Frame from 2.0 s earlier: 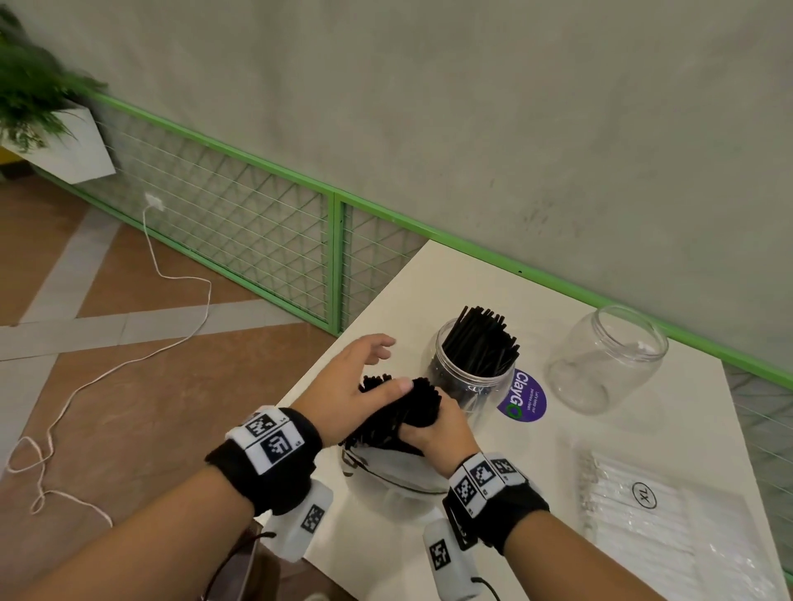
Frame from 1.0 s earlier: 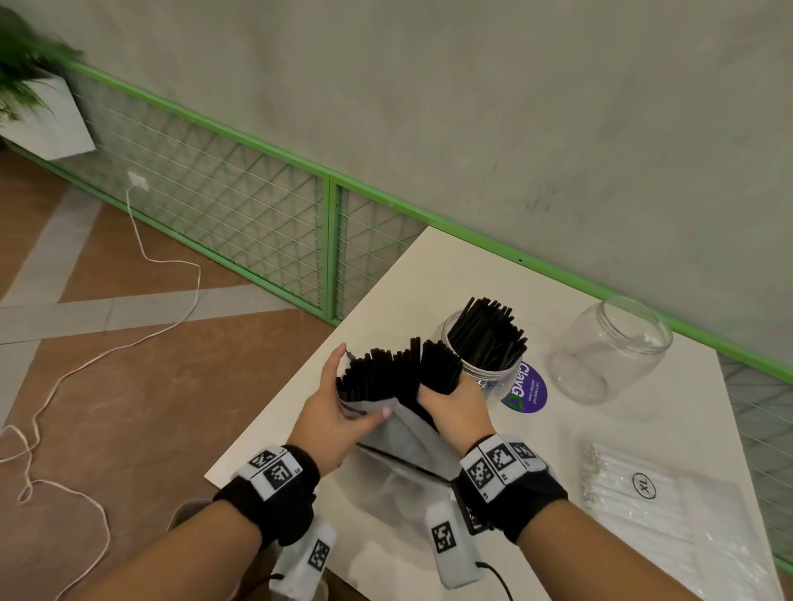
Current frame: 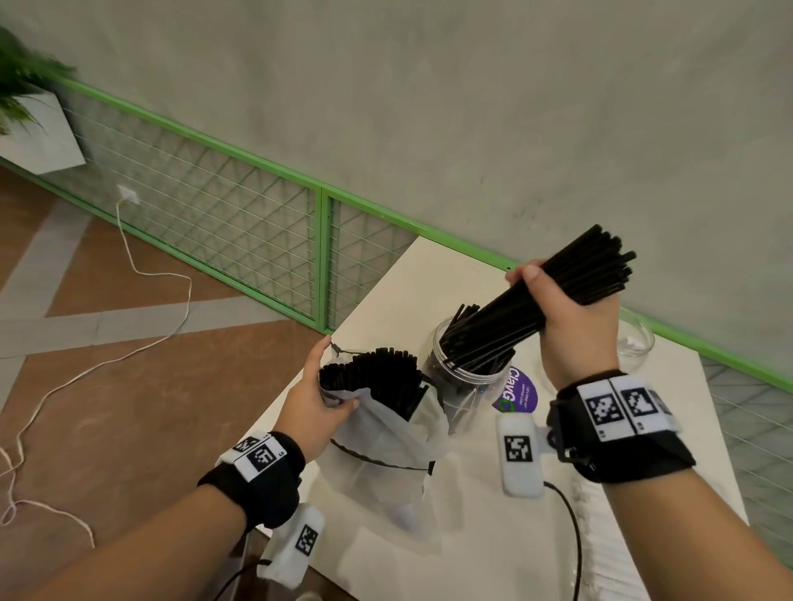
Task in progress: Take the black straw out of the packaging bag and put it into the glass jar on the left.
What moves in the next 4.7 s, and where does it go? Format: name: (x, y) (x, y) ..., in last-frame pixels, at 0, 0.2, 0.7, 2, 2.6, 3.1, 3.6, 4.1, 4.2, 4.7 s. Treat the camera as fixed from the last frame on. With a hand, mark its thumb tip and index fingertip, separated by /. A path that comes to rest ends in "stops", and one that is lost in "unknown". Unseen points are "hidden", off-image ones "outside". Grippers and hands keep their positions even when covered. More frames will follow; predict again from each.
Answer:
bunch of black straws: (535, 301) (531, 296) (470, 336) (459, 336) hidden hidden hidden hidden hidden hidden
bunch of black straws: hidden hidden hidden hidden hidden hidden (409, 391) (446, 369) (464, 355) (528, 303)
right hand: (522, 268)/(521, 272) (521, 261)/(519, 266) (458, 307)/(481, 292) (440, 328)/(453, 303) (463, 308)/(468, 292) (402, 417)/(433, 362) (377, 398)/(395, 374) (433, 334)/(430, 336) (457, 315)/(455, 316) (536, 258)/(536, 261)

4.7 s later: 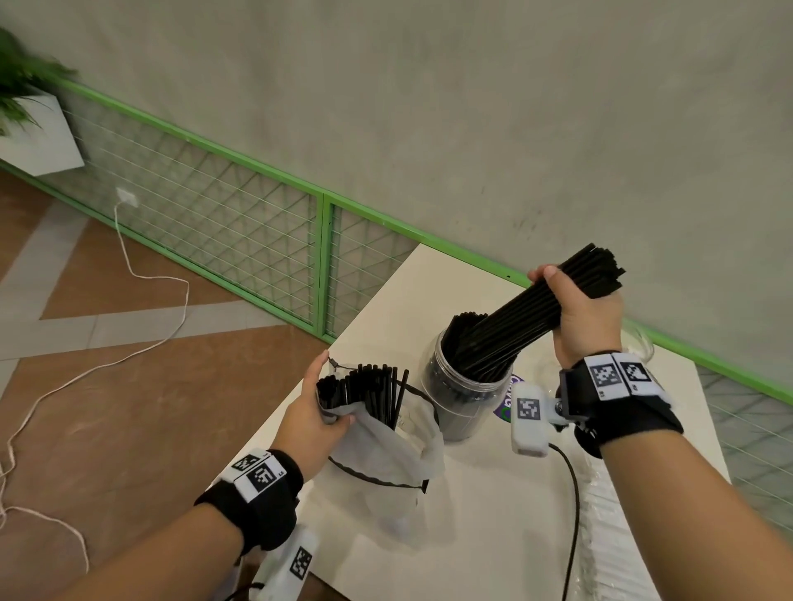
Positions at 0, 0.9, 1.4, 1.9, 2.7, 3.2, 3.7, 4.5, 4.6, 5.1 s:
bunch of black straws: (535, 313) (464, 347) hidden hidden hidden hidden hidden hidden hidden hidden
bunch of black straws: hidden hidden hidden hidden hidden (380, 392) (427, 386) (524, 300) (520, 302) (538, 311)
right hand: (544, 269)/(544, 272) (445, 335)/(447, 320) (457, 345)/(463, 319) (439, 337)/(464, 296) (418, 372)/(422, 338) (359, 421)/(367, 377) (406, 361)/(407, 359) (542, 260)/(545, 258) (534, 262)/(538, 259) (539, 280)/(545, 273)

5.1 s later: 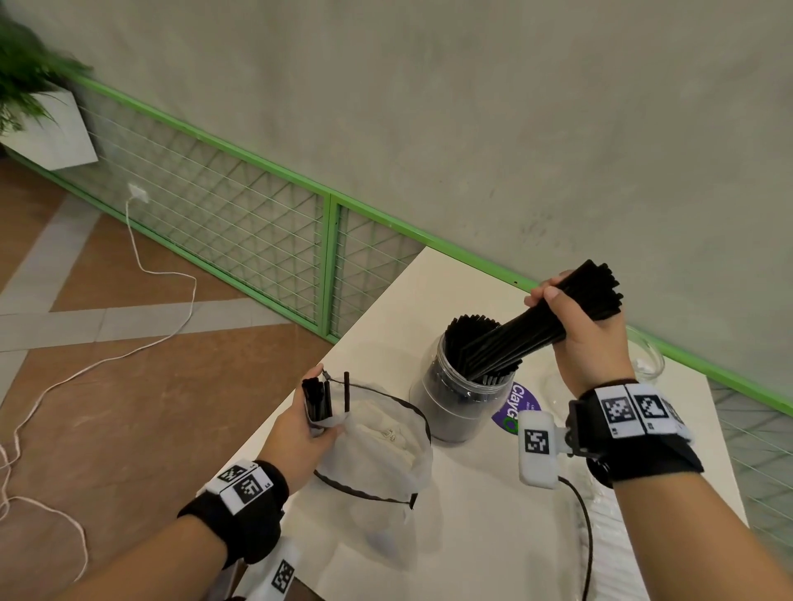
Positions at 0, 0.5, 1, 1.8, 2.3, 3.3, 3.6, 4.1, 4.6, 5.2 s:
translucent bag with black trim: (368, 473) (367, 474) (367, 476) (366, 475) (363, 479) (364, 476) (364, 476) (365, 478) (364, 483) (356, 502)
bunch of black straws: (543, 323) (553, 330) (503, 327) (477, 352) hidden hidden hidden hidden hidden hidden
bunch of black straws: (317, 399) (315, 399) (315, 398) (314, 401) (312, 399) (315, 399) (313, 398) (313, 401) (313, 404) (351, 414)
left hand: (341, 422)/(323, 363) (339, 424)/(323, 364) (338, 425)/(321, 363) (338, 425)/(321, 364) (336, 426)/(318, 364) (339, 424)/(316, 364) (338, 424)/(316, 364) (337, 425)/(317, 364) (336, 429)/(317, 367) (354, 455)/(343, 390)
right hand: (545, 290)/(550, 284) (572, 298)/(580, 293) (477, 315)/(485, 307) (473, 327)/(463, 324) (482, 347)/(468, 332) (441, 348)/(462, 312) (467, 325)/(477, 307) (451, 347)/(465, 316) (469, 349)/(483, 316) (322, 406)/(327, 401)

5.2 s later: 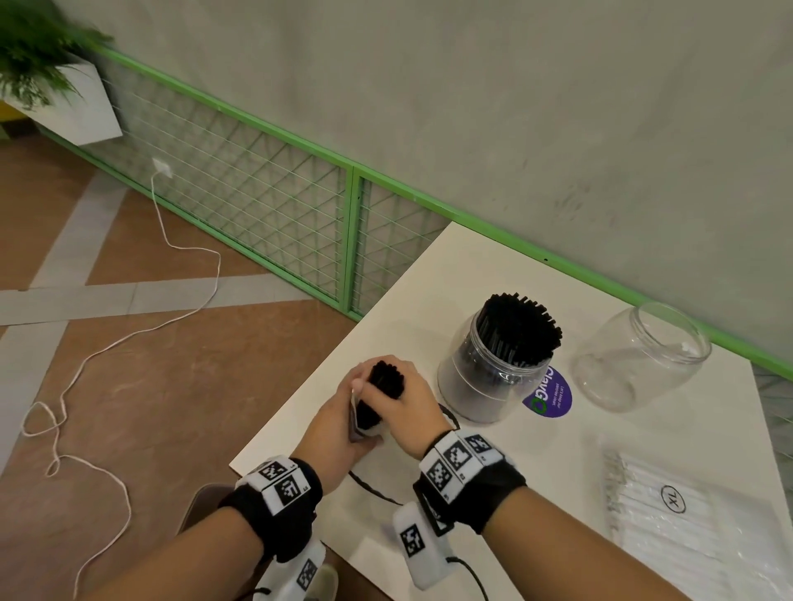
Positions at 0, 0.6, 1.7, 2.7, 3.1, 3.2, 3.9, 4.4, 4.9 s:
translucent bag with black trim: (387, 477) (382, 480) (425, 422) stops
bunch of black straws: (380, 390) (430, 434) (495, 354) (659, 322) (668, 316) (658, 312) (612, 323) (630, 344) (633, 363)
left hand: (382, 431)/(372, 366) (350, 468)/(341, 391) (475, 444)/(459, 366) (519, 362)/(504, 265) (544, 343)/(540, 288) (542, 338)/(542, 288) (535, 333)/(542, 284) (545, 332)/(541, 283) (546, 332)/(540, 283)
right hand: (352, 382)/(358, 378) (396, 443)/(399, 445) (461, 328)/(473, 350) (609, 304)/(617, 333) (607, 295)/(610, 315) (587, 294)/(593, 312) (550, 307)/(550, 322) (593, 314)/(586, 327) (589, 326)/(578, 342)

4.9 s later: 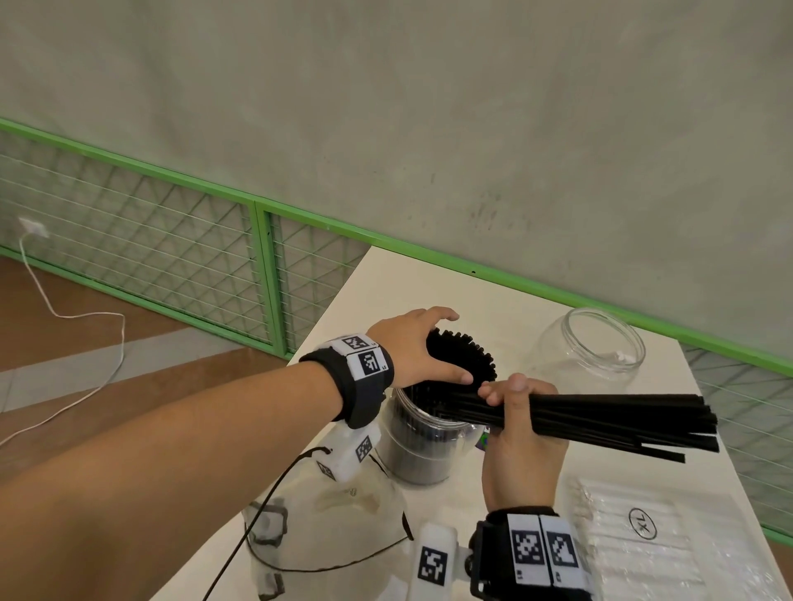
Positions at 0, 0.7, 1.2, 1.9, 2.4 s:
bunch of black straws: (570, 416) (504, 365) (482, 378) hidden hidden
left hand: (473, 377)/(459, 315) (459, 373)/(458, 316) (434, 364)/(418, 318) (432, 434)/(404, 347) (427, 431)/(405, 346)
right hand: (513, 377)/(506, 393) (439, 367)/(454, 371) (439, 394)/(478, 333) (437, 352)/(422, 341) (415, 395)/(428, 335)

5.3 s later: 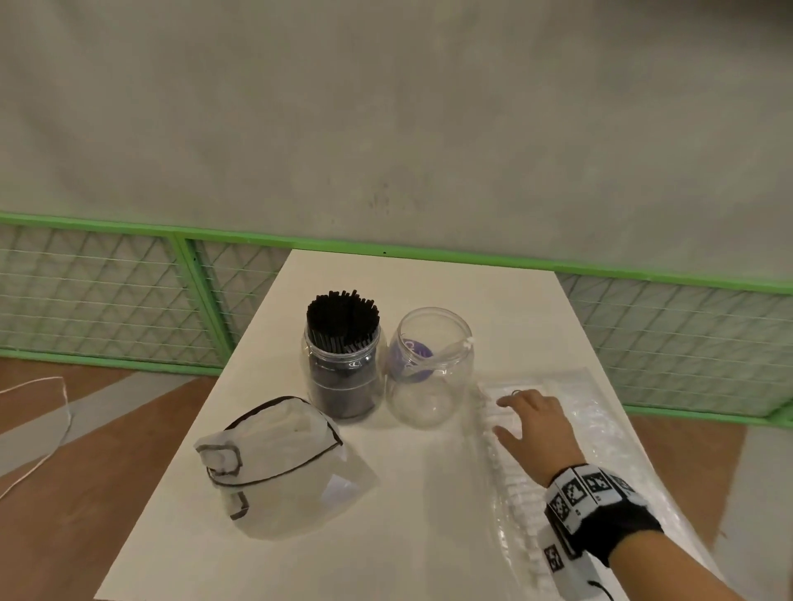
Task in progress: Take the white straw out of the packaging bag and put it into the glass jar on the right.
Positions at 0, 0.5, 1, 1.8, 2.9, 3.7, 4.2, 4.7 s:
clear XL bag of white straws: (576, 465) (582, 466) (577, 424) (588, 425) (592, 439) (585, 407) (600, 418) (530, 383)
right hand: (491, 424)/(495, 396) (509, 502)/(521, 461) (573, 423)/(587, 427) (637, 367)/(648, 357) (718, 340)/(734, 349) (750, 290)/(769, 294) (665, 269)/(693, 274) (655, 361)/(653, 363)

